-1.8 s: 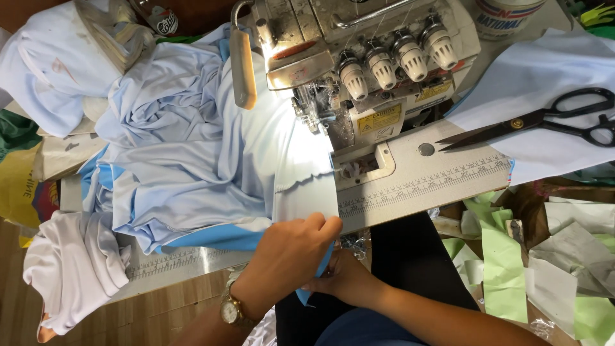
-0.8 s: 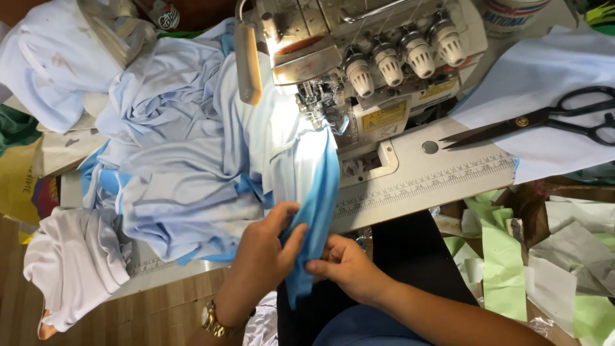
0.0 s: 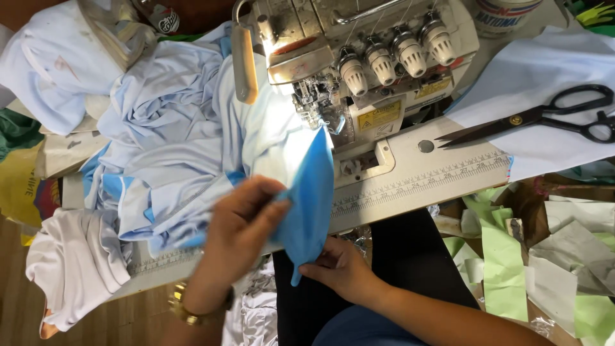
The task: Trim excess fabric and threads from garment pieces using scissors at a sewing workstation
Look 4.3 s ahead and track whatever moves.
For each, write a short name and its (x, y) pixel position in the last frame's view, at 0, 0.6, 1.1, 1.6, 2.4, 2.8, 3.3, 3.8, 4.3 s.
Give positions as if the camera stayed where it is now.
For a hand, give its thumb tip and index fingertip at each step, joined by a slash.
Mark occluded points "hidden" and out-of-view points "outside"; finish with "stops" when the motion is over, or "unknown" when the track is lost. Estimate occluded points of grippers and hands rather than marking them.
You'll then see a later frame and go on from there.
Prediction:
light blue garment with bright blue panels: (252, 168) (254, 175) (257, 179) (249, 174) (259, 181) (246, 181) (247, 173) (246, 173) (235, 163)
left hand: (287, 203)/(287, 204) (289, 209)/(280, 226) (320, 237)/(324, 232) (309, 213)/(302, 210) (250, 169)/(257, 178) (325, 237)/(325, 226) (327, 222)/(333, 218) (295, 221)/(286, 219) (273, 205)/(259, 213)
right hand: (301, 270)/(302, 259) (288, 284)/(289, 278) (298, 267)/(299, 261) (315, 248)/(316, 235) (300, 257)/(304, 265) (306, 254)/(314, 266) (320, 239)/(330, 248) (329, 232)/(344, 239) (327, 235)/(350, 244)

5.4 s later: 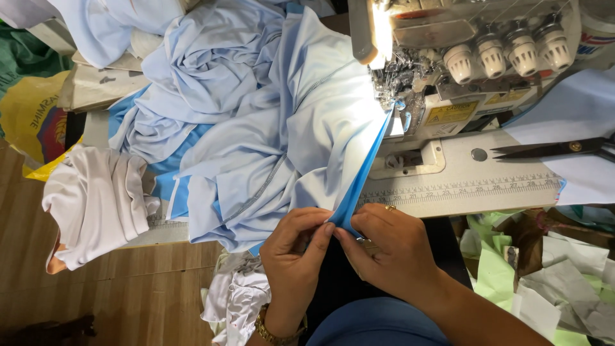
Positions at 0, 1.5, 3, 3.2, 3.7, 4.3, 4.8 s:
light blue garment with bright blue panels: (288, 159) (299, 149) (309, 142) (307, 139) (300, 127) (308, 131) (299, 140)
left hand: (331, 224)/(330, 219) (369, 235)/(347, 215) (368, 180)/(360, 187) (368, 184)/(364, 181) (363, 138)/(353, 145) (273, 132)/(279, 127) (376, 156)/(374, 154)
right hand: (338, 226)/(351, 232) (378, 224)/(368, 226) (392, 241)/(390, 241) (394, 231)/(392, 235) (394, 189)/(391, 193) (382, 166)/(371, 171) (411, 173)/(401, 172)

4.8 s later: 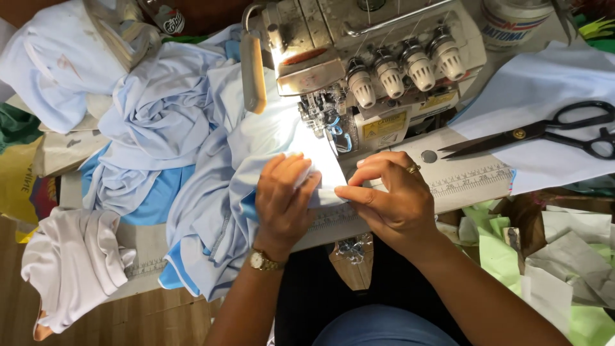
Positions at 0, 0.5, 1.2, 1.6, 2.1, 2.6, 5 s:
light blue garment with bright blue panels: (238, 178) (236, 170) (234, 163) (229, 153) (243, 176) (238, 179) (232, 200)
large black scissors: (530, 132) (530, 132) (530, 132) (530, 132) (530, 132) (535, 126) (549, 113)
left hand: (321, 178)/(319, 176) (319, 191)/(322, 182) (317, 168)/(318, 164) (300, 151)/(306, 150) (256, 117)/(261, 122) (225, 156)/(228, 146) (179, 228)/(171, 226)
right hand: (352, 191)/(340, 193) (351, 197)/(344, 196) (339, 167)/(332, 168) (399, 178)/(395, 170) (593, 135)/(576, 112) (596, 126)/(576, 103) (553, 141)/(554, 159)

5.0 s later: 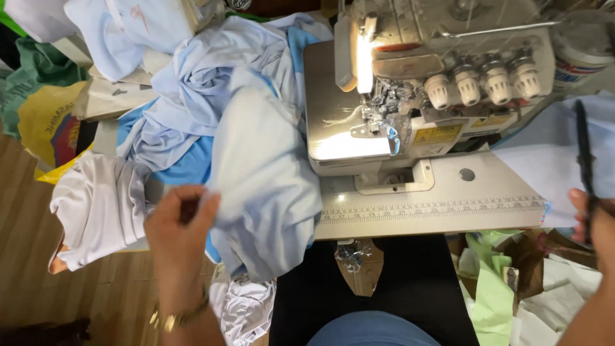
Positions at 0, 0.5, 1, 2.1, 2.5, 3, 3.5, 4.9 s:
light blue garment with bright blue panels: (264, 183) (266, 201) (265, 200) (267, 193) (263, 194) (259, 191) (258, 188) (263, 189)
large black scissors: (584, 163) hidden hidden (482, 268) (406, 280) (401, 276) (396, 272) (417, 272)
left hand: (213, 198)/(206, 195) (202, 153)/(191, 153) (198, 141)/(196, 138) (291, 222)/(294, 217) (313, 224)/(312, 230) (320, 230)/(317, 235) (316, 219)/(315, 225) (312, 213)/(313, 222)

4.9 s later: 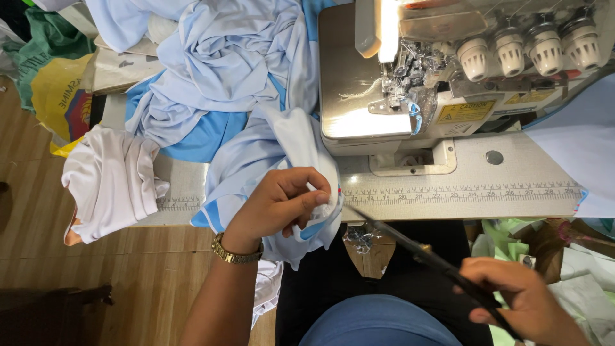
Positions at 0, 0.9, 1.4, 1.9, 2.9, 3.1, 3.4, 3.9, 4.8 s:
light blue garment with bright blue panels: (274, 168) (280, 185) (268, 185) (269, 173) (268, 198) (267, 204) (352, 184) (360, 219) (386, 293)
large black scissors: (434, 259) (473, 177) (470, 177) (470, 177) (552, 156) stops
left hand: (326, 194)/(325, 204) (388, 271)/(388, 240) (295, 208)/(296, 179) (292, 194)/(287, 167) (196, 170)/(220, 156) (234, 161)/(257, 178) (340, 180)/(337, 98) outside/(441, 297) (319, 258)/(321, 238)
right hand: (470, 317)/(458, 292) (527, 214)/(513, 182) outside outside (570, 164)/(569, 145) (558, 160)/(556, 149) (394, 202)/(391, 181) (608, 272)/(582, 231) (496, 287)/(470, 256)

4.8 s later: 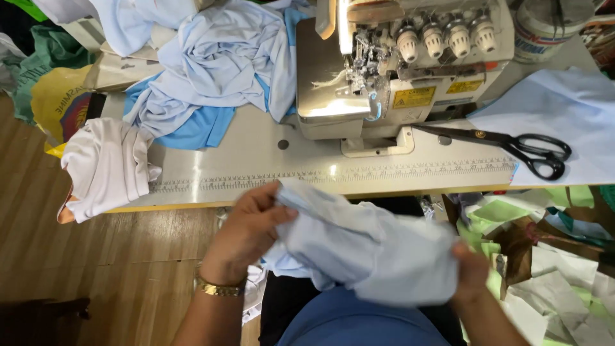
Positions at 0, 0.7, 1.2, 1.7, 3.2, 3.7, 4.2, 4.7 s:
light blue garment with bright blue panels: (356, 250) (350, 197) (375, 124) (380, 252) (357, 249) (358, 246) (353, 241) (357, 251)
left hand: (296, 214)/(297, 198) (244, 152)/(198, 122) (190, 25)/(149, 34) (243, 277)/(233, 266) (360, 262)/(351, 259) (352, 249)/(355, 241) (363, 269)/(371, 269) (297, 259)/(313, 256)
right hand: (454, 250)/(433, 227) (543, 158)/(555, 137) unknown

